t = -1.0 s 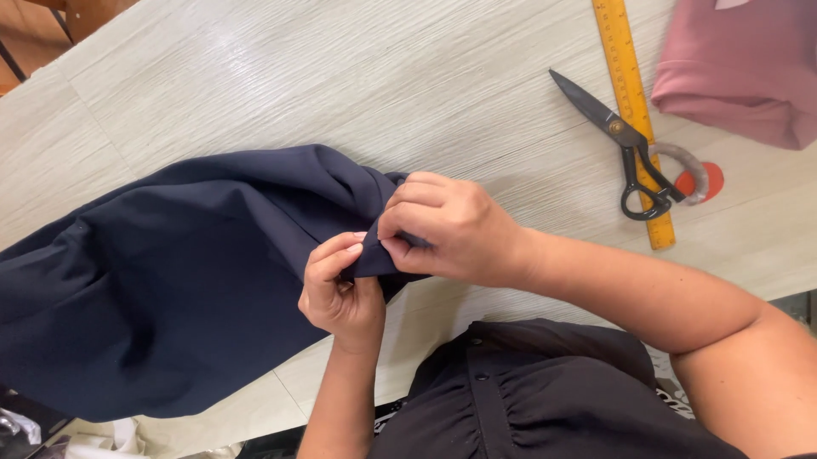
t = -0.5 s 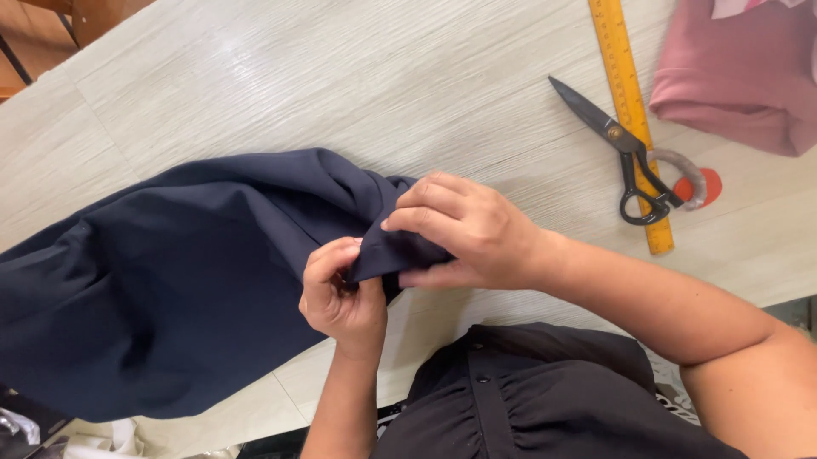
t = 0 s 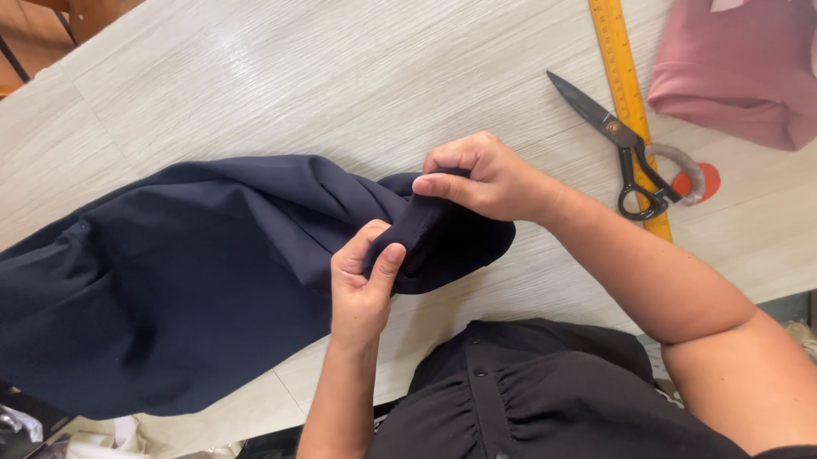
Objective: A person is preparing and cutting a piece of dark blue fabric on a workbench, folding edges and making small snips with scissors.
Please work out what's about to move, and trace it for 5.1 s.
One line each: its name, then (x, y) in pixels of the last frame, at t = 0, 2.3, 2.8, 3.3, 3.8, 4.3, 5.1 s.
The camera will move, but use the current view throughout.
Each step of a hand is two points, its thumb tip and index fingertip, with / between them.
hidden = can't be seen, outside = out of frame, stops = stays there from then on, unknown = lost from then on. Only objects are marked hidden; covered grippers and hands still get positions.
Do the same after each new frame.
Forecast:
dark navy fabric trousers: (211, 278) (212, 299) (211, 292) (216, 273) (215, 262) (220, 257) (223, 262)
left hand: (396, 239)/(405, 255) (405, 143)/(401, 172) (339, 118)/(317, 74) (383, 161)/(362, 148) (362, 185)/(386, 207) (382, 184)/(398, 207) (380, 195)/(393, 215)
right hand: (419, 182)/(427, 200) (411, 99)/(401, 105) (412, 73)/(426, 67) (430, 91)/(426, 80) (396, 172)/(393, 168) (421, 153)/(416, 161) (402, 176)/(421, 188)

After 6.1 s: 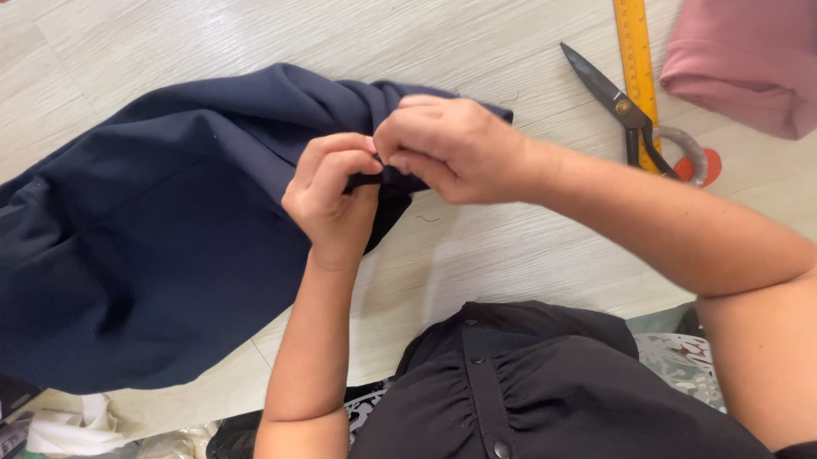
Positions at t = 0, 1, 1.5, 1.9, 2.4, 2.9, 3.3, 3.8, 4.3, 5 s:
dark navy fabric trousers: (198, 223) (190, 219) (187, 233) (170, 224) (155, 239) (179, 225) (197, 227) (226, 215) (214, 204) (217, 217)
left hand: (350, 165)/(373, 168) (357, 147)/(346, 163) (296, 167)/(276, 202) (242, 158)/(231, 177) (277, 166)/(253, 173) (357, 117)/(323, 173) (422, 152)/(400, 170) (421, 80)/(393, 86) (445, 101)/(425, 109) (369, 92)/(385, 83)
right hand: (399, 142)/(386, 153) (387, 117)/(390, 124) unknown

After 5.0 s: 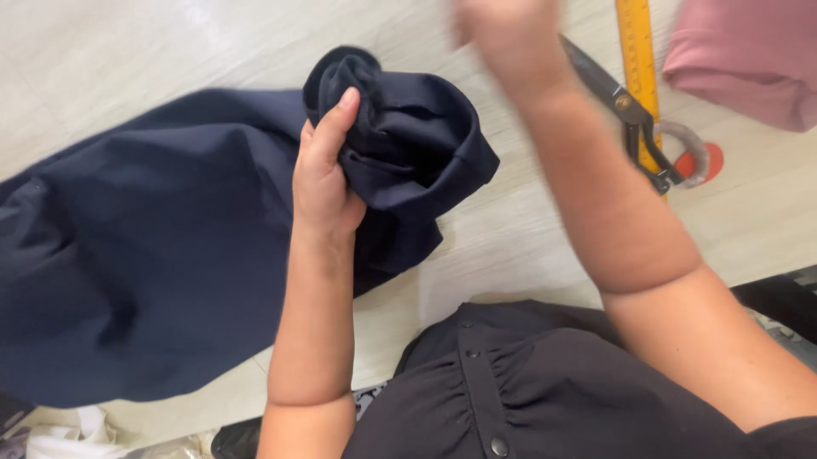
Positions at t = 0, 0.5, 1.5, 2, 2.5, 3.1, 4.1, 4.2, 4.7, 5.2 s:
dark navy fabric trousers: (198, 242) (260, 269) (241, 243) (254, 239) (253, 246) (252, 238) (252, 242) (250, 245) (258, 243) (258, 240)
black tailor's scissors: (633, 113) (633, 113) (585, 191) (583, 187) (550, 156) (585, 189) (574, 193) stops
left hand: (355, 99)/(372, 88) (350, 112)/(311, 92) (457, 143)/(455, 142) (475, 152)/(471, 152) (484, 158)/(472, 134) (466, 132)/(463, 117) (461, 143)/(463, 142) (459, 143)/(460, 142) (471, 154)/(470, 148) (468, 155)/(470, 151)

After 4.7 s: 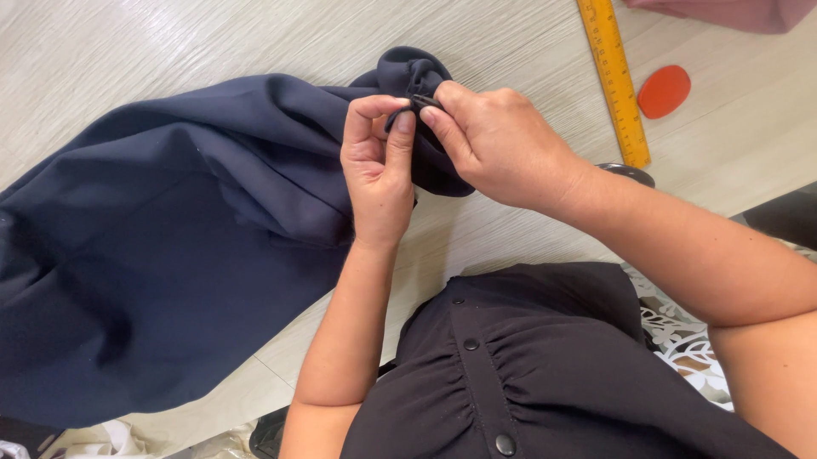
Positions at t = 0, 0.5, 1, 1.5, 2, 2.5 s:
dark navy fabric trousers: (192, 242) (193, 239) (189, 240) (194, 235) (188, 248) (168, 256)
black tailor's scissors: (530, 140) (527, 143) (519, 147) (515, 147) (522, 148) (517, 125)
left hand: (406, 116)/(403, 110) (404, 118)/(405, 113) (385, 116)/(382, 114) (396, 121)/(396, 117) (371, 111)/(376, 107) (307, 93)/(332, 109)
right hand: (429, 116)/(458, 132) (428, 118)/(454, 128) (423, 126)/(447, 128) (419, 119)/(448, 134) (428, 125)/(450, 132) (455, 84)/(461, 95)

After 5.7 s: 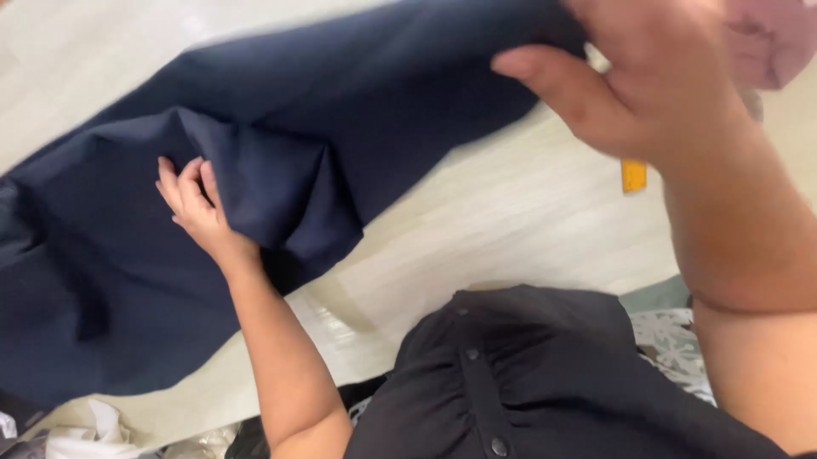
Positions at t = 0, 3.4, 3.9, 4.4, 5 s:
dark navy fabric trousers: (255, 185) hidden (165, 220) (259, 198) (305, 184)

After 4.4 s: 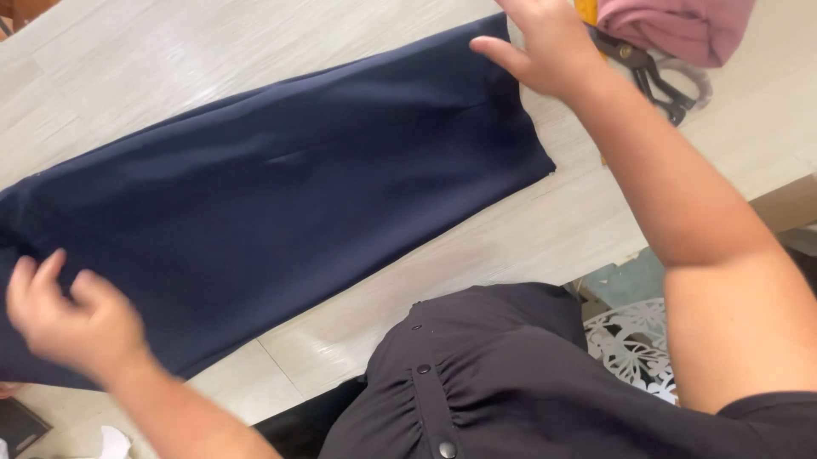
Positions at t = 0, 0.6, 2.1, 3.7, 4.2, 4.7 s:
dark navy fabric trousers: (249, 198) (292, 185) (364, 134) (284, 161) (281, 182) (266, 169)
left hand: (84, 288)/(61, 258) (254, 144)/(244, 130) (450, 34)/(433, 32) (209, 80)/(169, 34) (154, 154)/(160, 143) (118, 150)/(101, 150)
right hand: (479, 52)/(485, 12) (476, 47)/(478, 35) (565, 76)/(575, 62) unknown

